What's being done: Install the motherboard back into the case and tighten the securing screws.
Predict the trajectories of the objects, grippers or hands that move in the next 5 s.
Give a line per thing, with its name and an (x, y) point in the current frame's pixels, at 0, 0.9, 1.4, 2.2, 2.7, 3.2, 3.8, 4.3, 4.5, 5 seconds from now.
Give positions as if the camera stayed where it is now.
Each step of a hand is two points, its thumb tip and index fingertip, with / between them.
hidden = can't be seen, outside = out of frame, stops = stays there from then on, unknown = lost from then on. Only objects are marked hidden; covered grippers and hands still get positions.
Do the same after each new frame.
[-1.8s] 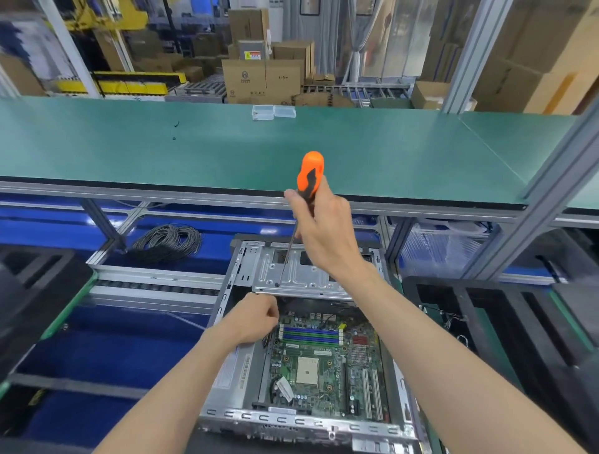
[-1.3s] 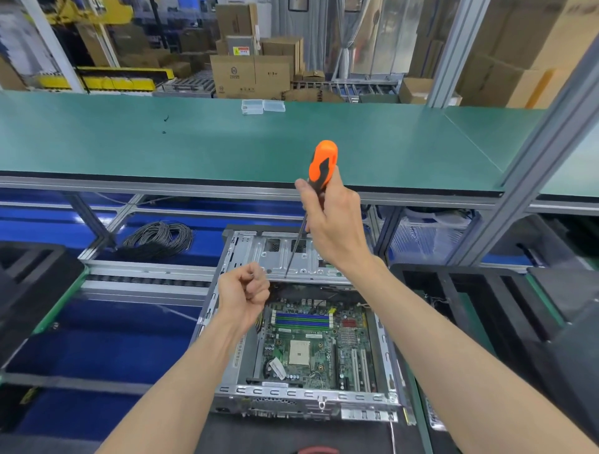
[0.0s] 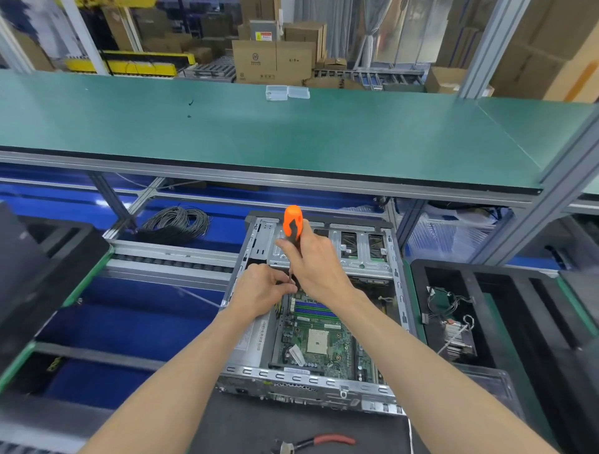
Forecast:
orange-handled screwdriver: (293, 245) (282, 234) (286, 246) (284, 245) (285, 246) (289, 243) (294, 253) (293, 254) (291, 257) (289, 258)
right hand: (279, 237)/(291, 241) (279, 231)/(279, 212) (280, 232)/(278, 227) (289, 234)/(275, 234) (290, 237)/(275, 237) (290, 236)/(279, 232) (275, 217)/(294, 217) (278, 220)/(288, 218) (298, 233)/(290, 240) (293, 234)/(276, 241)

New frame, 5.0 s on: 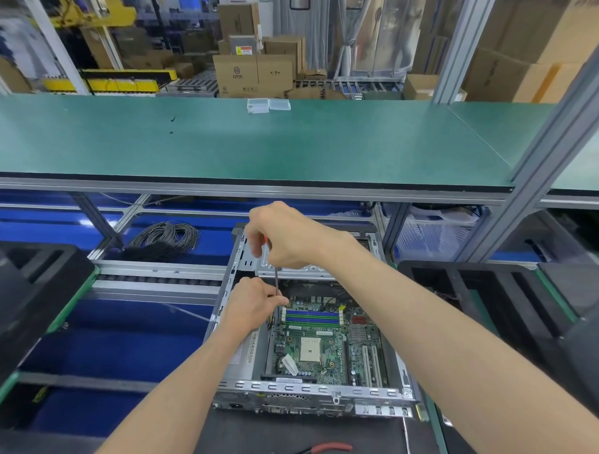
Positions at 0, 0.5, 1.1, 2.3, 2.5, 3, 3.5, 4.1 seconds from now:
orange-handled screwdriver: (276, 268) (277, 268) (279, 266) (311, 238) (328, 233) (378, 225) (386, 226) (369, 251)
left hand: (287, 294)/(283, 296) (289, 294)/(285, 298) (289, 295)/(284, 297) (267, 294)/(279, 291) (276, 294)/(282, 289) (336, 323)/(322, 315) (318, 300)/(319, 304) (355, 305)/(361, 299)
right hand: (277, 245)/(261, 252) (268, 247)/(257, 241) (262, 232)/(272, 227) (292, 279)/(292, 294) (307, 275)/(305, 290) (350, 269)/(347, 284) (363, 269)/(363, 285) (361, 275)/(362, 287)

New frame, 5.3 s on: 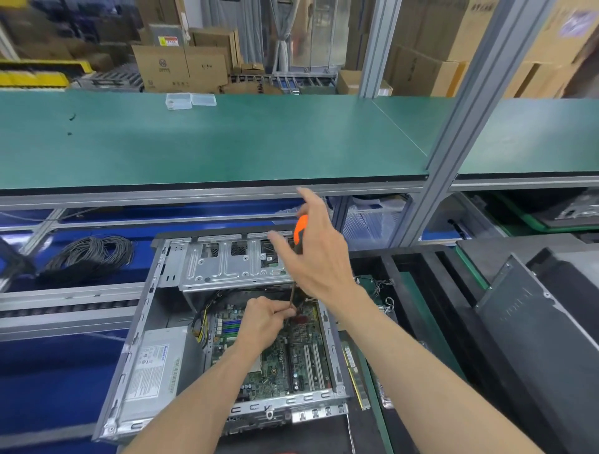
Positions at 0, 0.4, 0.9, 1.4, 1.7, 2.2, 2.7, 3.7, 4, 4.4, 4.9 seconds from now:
orange-handled screwdriver: (299, 243) (286, 255) (291, 257) (285, 263) (286, 262) (291, 262) (287, 265) (295, 267) (286, 265) stops
left hand: (291, 308)/(293, 306) (286, 308)/(290, 309) (288, 312)/(290, 310) (292, 315)/(289, 313) (296, 315)/(288, 316) (297, 313)/(287, 317) (296, 316)/(279, 332) (296, 319)/(280, 335) (284, 322)/(285, 321) (279, 327)/(279, 324) (285, 328)/(281, 320)
right hand: (272, 228)/(292, 196) (276, 238)/(275, 235) (296, 244)/(283, 244) (290, 257)/(276, 248) (291, 250)/(283, 251) (300, 252)/(285, 250) (294, 260)/(279, 257) (275, 237)/(297, 232) (285, 259)/(281, 252) (291, 261)/(279, 259) (279, 256)/(277, 242)

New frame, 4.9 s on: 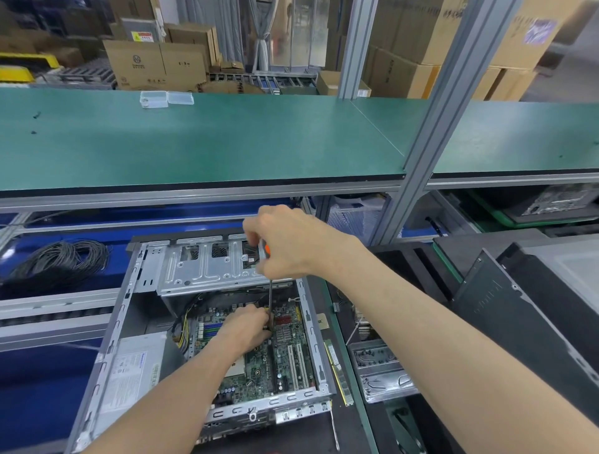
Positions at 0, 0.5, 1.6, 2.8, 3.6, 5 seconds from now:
orange-handled screwdriver: (268, 264) (279, 268) (267, 262) (281, 249) (285, 253) (293, 260)
left hand: (268, 329)/(264, 321) (270, 330)/(264, 321) (270, 332)/(267, 322) (274, 302)/(272, 314) (293, 305)/(295, 300) (290, 308)/(293, 303)
right hand: (259, 257)/(257, 243) (259, 242)/(277, 232) (267, 259)/(262, 243) (274, 257)/(289, 274) (278, 263)/(293, 280) (296, 248)/(284, 245)

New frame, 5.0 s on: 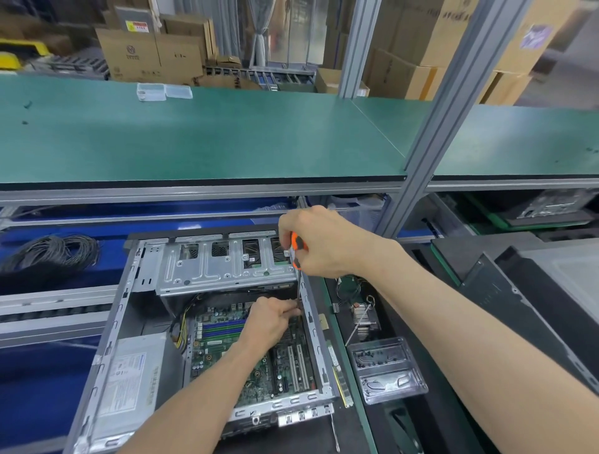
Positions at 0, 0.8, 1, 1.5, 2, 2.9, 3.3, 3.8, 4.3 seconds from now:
orange-handled screwdriver: (296, 260) (292, 264) (296, 271) (297, 274) (295, 265) (298, 278) (299, 275) (303, 273) (299, 264)
left hand: (291, 308)/(294, 304) (298, 310)/(297, 308) (300, 308)/(298, 305) (299, 310)/(298, 307) (300, 311)/(298, 310) (299, 321)/(291, 320) (293, 327)/(285, 323) (294, 326)/(289, 320) (297, 326)/(289, 320)
right hand: (302, 249)/(290, 246) (294, 257)/(282, 254) (273, 242)/(293, 236) (279, 241)/(294, 243) (293, 252)/(287, 253) (286, 243)/(295, 244) (270, 241)/(292, 235) (281, 239)/(300, 237) (291, 247)/(292, 244)

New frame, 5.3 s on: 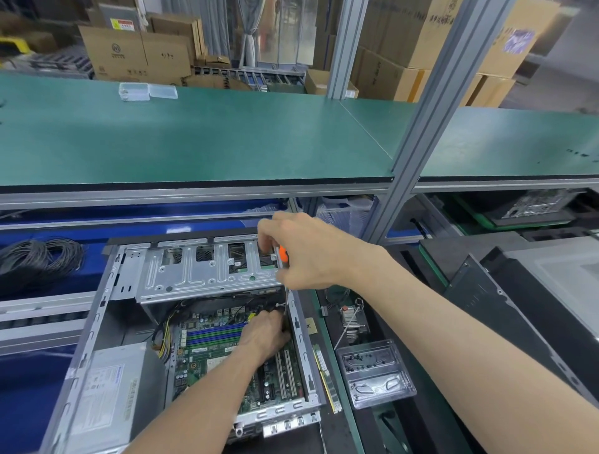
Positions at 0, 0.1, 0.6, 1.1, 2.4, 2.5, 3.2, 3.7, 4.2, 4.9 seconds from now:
orange-handled screwdriver: (284, 266) (286, 278) (285, 281) (284, 264) (201, 232) (187, 236) (127, 289) (113, 333) (109, 338) (106, 342)
left hand: (284, 330)/(276, 328) (286, 329)/(277, 329) (285, 329)/(277, 326) (284, 329)/(274, 330) (182, 312)/(195, 306) (192, 311)/(195, 305) (157, 343)/(155, 348) (151, 374)/(150, 385) stops
right hand: (277, 271)/(268, 247) (262, 251)/(282, 228) (272, 249)/(281, 240) (268, 262)/(289, 267) (175, 225)/(211, 233) (160, 230)/(197, 237) (96, 293)/(106, 251) (83, 340)/(84, 300) (78, 351)/(79, 307) (76, 355)/(80, 312)

